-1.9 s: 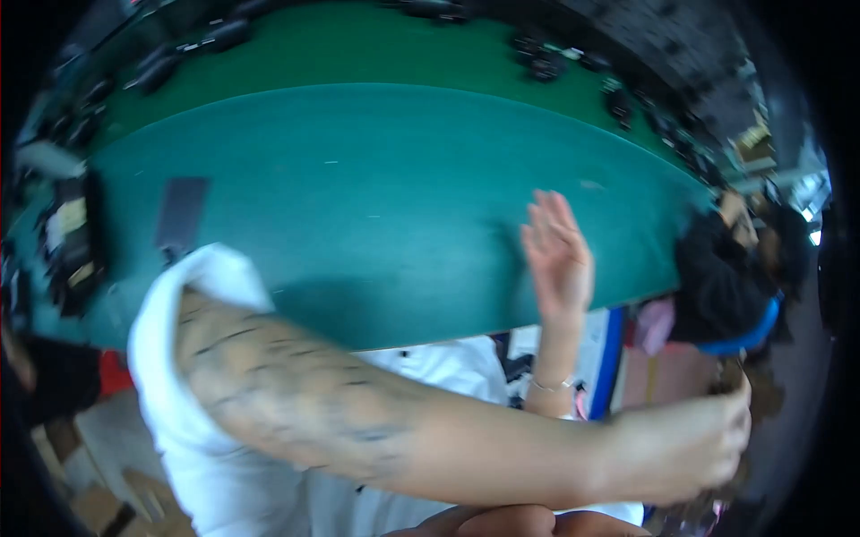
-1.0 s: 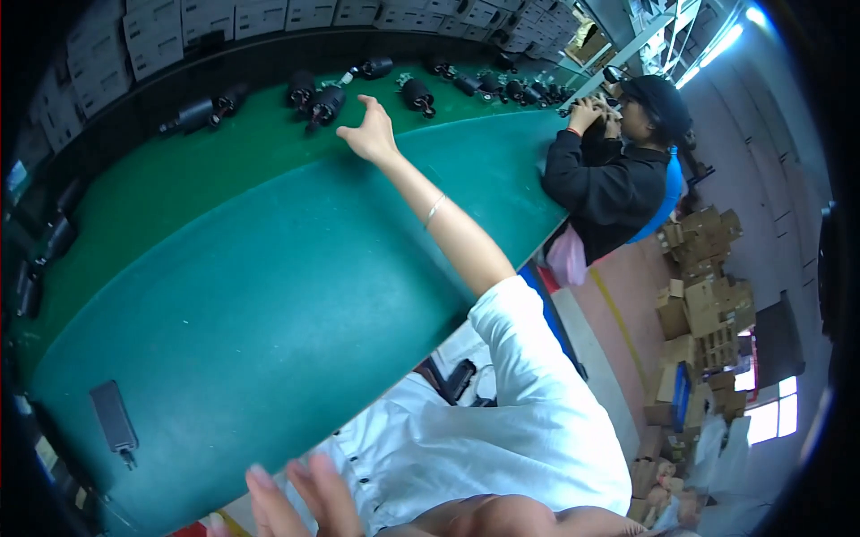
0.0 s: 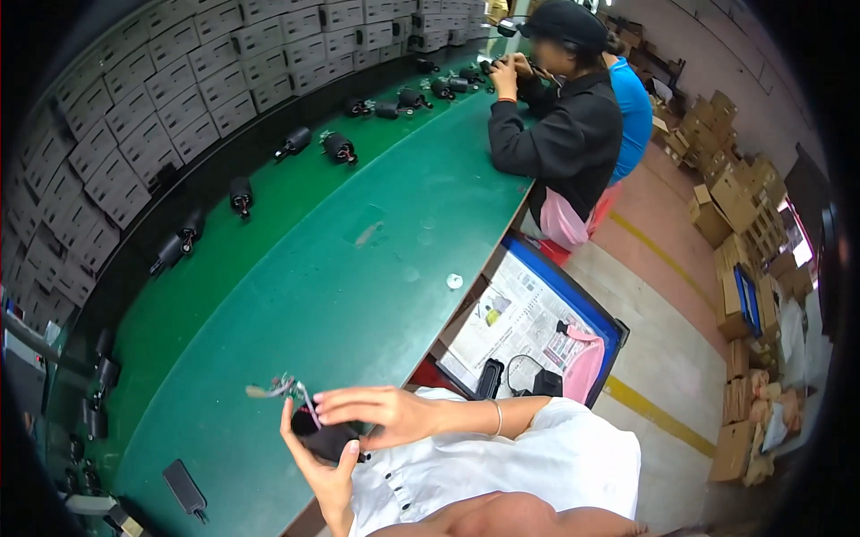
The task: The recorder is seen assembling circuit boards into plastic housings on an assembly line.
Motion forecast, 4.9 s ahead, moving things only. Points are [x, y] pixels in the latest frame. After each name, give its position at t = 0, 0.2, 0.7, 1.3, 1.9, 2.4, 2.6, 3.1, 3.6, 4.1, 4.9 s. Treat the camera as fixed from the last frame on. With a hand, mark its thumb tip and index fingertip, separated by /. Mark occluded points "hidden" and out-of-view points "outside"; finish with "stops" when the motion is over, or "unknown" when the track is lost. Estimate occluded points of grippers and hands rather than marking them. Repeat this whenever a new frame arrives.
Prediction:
black cylindrical housing with wired circuit board: [327, 432] [323, 446] [355, 446] [362, 455] [373, 463] [359, 456] [359, 455] [353, 452] [335, 470] [339, 458] [330, 452]
left hand: [355, 443]/[290, 404] [351, 452]/[296, 414] [390, 460]/[344, 411] [400, 468]/[339, 415] [412, 474]/[346, 442] [399, 463]/[334, 415] [400, 459]/[330, 409] [400, 459]/[324, 415] [385, 478]/[332, 423] [386, 460]/[344, 421] [350, 432]/[313, 433]
right hand: [358, 443]/[328, 422] [360, 450]/[328, 408] [361, 395]/[340, 384] [362, 382]/[362, 380] [329, 425]/[351, 428] [340, 402]/[334, 397] [347, 416]/[342, 406] [347, 413]/[344, 406] [350, 426]/[348, 417] [349, 431]/[347, 426] [346, 457]/[340, 459]

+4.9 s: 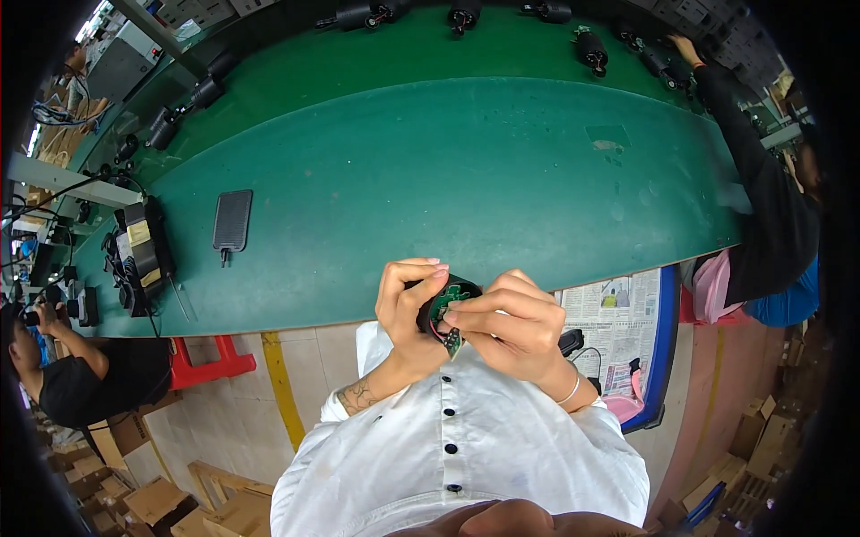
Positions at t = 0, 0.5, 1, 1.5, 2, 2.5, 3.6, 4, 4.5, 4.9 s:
black cylindrical housing with wired circuit board: [449, 307] [445, 305] [442, 300] [436, 296] [439, 282] [440, 267] [453, 285] [455, 283] [454, 282] [441, 277]
left hand: [473, 300]/[450, 275] [470, 299]/[448, 269] [463, 295]/[447, 265] [465, 293]/[403, 249] [462, 288]/[412, 229] [457, 277]/[414, 222] [468, 279]/[453, 258] [465, 273]/[450, 256] [466, 270]/[453, 254] [462, 272]/[436, 248]
right hand: [453, 322]/[452, 322] [457, 314]/[450, 316] [457, 307]/[449, 300] [440, 309]/[436, 268] [448, 292]/[439, 254] [459, 277]/[466, 238] [458, 293]/[466, 288] [450, 294]/[460, 292] [452, 292]/[470, 246] [439, 299]/[460, 237]

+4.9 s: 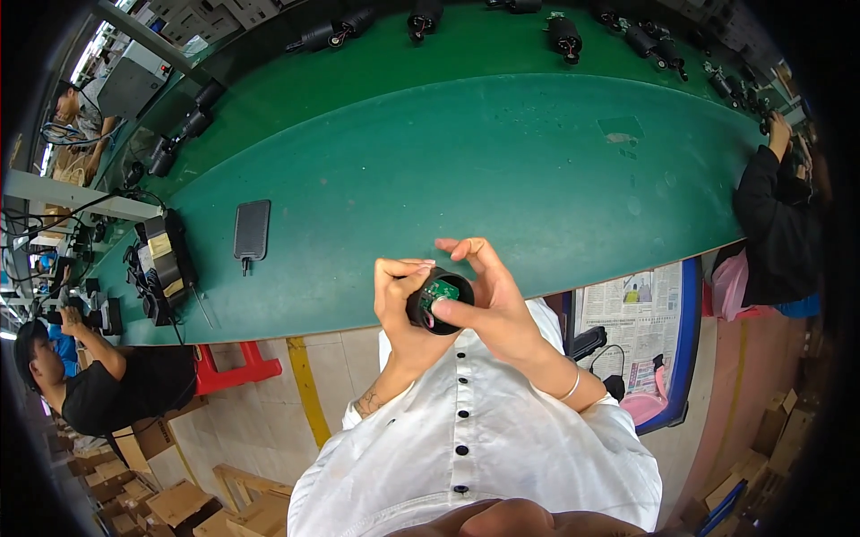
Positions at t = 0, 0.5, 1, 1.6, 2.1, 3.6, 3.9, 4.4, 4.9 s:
black cylindrical housing with wired circuit board: [441, 301] [442, 290] [466, 156] [383, 41] stops
black cylindrical housing with wired circuit board: [563, 36] [563, 36] [563, 36] [560, 34] [459, 280] [502, 360] [471, 359] [457, 342] [472, 323]
left hand: [465, 292]/[433, 272] [461, 285]/[429, 264] [467, 264]/[443, 242] [450, 288]/[446, 270] [438, 267]/[439, 215] [509, 392]/[527, 340] [481, 390]/[507, 320] [478, 360]/[470, 285] [512, 348]/[491, 277]
right hand: [436, 324]/[459, 260] [442, 307]/[468, 239] [498, 179]/[478, 174] [556, 61]/[552, 57] [483, 329]/[467, 316] [500, 273]/[522, 280] [488, 289]/[482, 299] [515, 287]/[520, 278] [501, 303]/[503, 301]

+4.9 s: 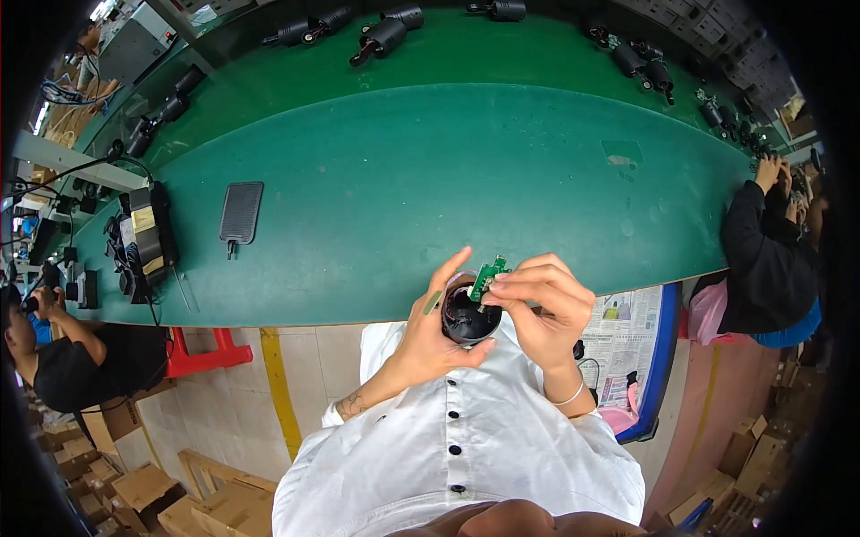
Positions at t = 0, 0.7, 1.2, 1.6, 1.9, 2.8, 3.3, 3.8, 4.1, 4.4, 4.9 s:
black cylindrical housing with wired circuit board: [469, 311] [452, 321] [464, 325] [465, 330] [468, 344] [440, 334] [459, 336] [441, 324] [448, 340] [442, 337] [448, 332]
left hand: [497, 345]/[481, 273] [477, 305]/[470, 280] [474, 309]/[472, 278] [468, 310]/[470, 281] [468, 311]/[457, 278] [464, 304]/[432, 258] [475, 317]/[457, 279] [471, 319]/[434, 275] [475, 317]/[444, 285] [474, 316]/[442, 287] [462, 308]/[440, 293]
right hand: [491, 297]/[496, 294] [469, 329]/[457, 331] [466, 323]/[457, 322] [464, 326]/[459, 325] [459, 323]/[459, 304] [450, 349]/[451, 320] [465, 328]/[470, 303] [464, 344]/[467, 331] [457, 327]/[466, 316] [453, 326]/[459, 318] [433, 333]/[438, 327]

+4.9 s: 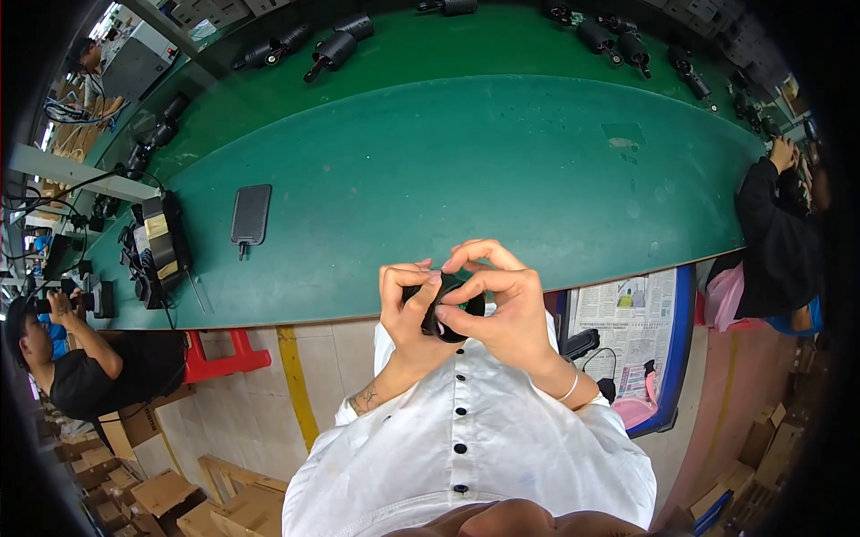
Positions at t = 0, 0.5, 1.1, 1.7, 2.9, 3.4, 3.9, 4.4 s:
black cylindrical housing with wired circuit board: [450, 307] [449, 308] [456, 280] [462, 271] [445, 286] [434, 101] [416, 18] [416, 18]
black cylindrical housing with wired circuit board: [594, 36] [594, 36] [594, 36] [594, 36] [594, 36] [594, 36] [577, 28] [569, 155]
left hand: [471, 295]/[446, 279] [469, 300]/[446, 278] [470, 301]/[443, 273] [455, 308]/[440, 260] [444, 284]/[457, 247] [473, 268]/[461, 219] [476, 267]/[470, 227] [483, 236]/[476, 188]
right hand: [442, 318]/[446, 312] [441, 310]/[464, 263] [454, 281]/[473, 234] [468, 273]/[496, 228] [446, 270]/[452, 235] [472, 152]/[444, 153] [580, 61]/[577, 57] [509, 246]/[519, 236]

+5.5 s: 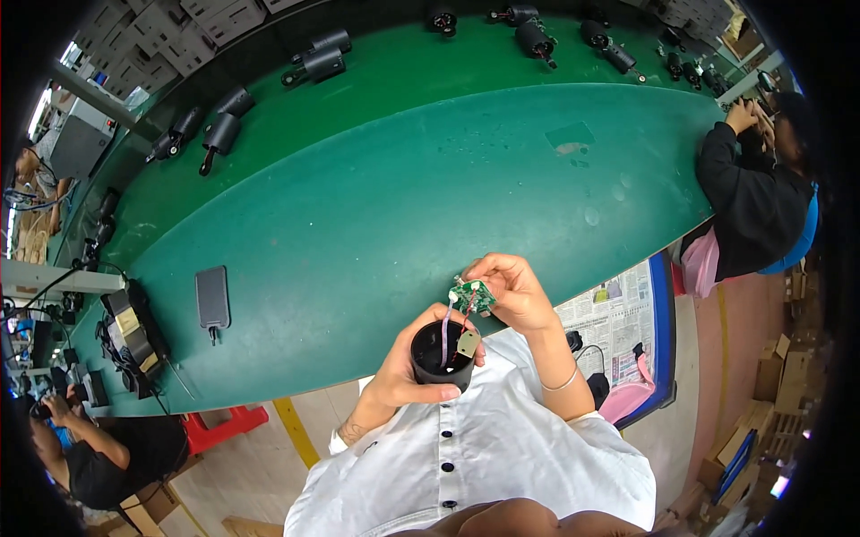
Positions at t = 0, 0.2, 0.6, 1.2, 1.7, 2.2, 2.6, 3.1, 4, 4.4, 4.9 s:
black cylindrical housing with wired circuit board: [442, 356] [439, 358] [443, 367] [409, 407] [428, 374] [402, 358] [413, 383] [412, 380] [405, 380] [396, 382] [402, 366]
left hand: [453, 391]/[464, 326] [448, 392]/[465, 328] [454, 398]/[464, 345] [429, 433]/[450, 365] [464, 372]/[422, 292] [448, 368]/[413, 309] [465, 388]/[451, 322] [468, 353]/[447, 309] [440, 340]/[419, 317] [436, 336]/[388, 311] [446, 332]/[393, 290]
right hand: [475, 291]/[466, 279] [466, 291]/[466, 283] [485, 285]/[503, 294] [419, 316]/[416, 326] [447, 314]/[452, 303] [462, 321]/[471, 311] [458, 329]/[471, 321] [452, 362]/[447, 363] [428, 359]/[423, 347] [419, 362]/[410, 329] [418, 345]/[416, 302]

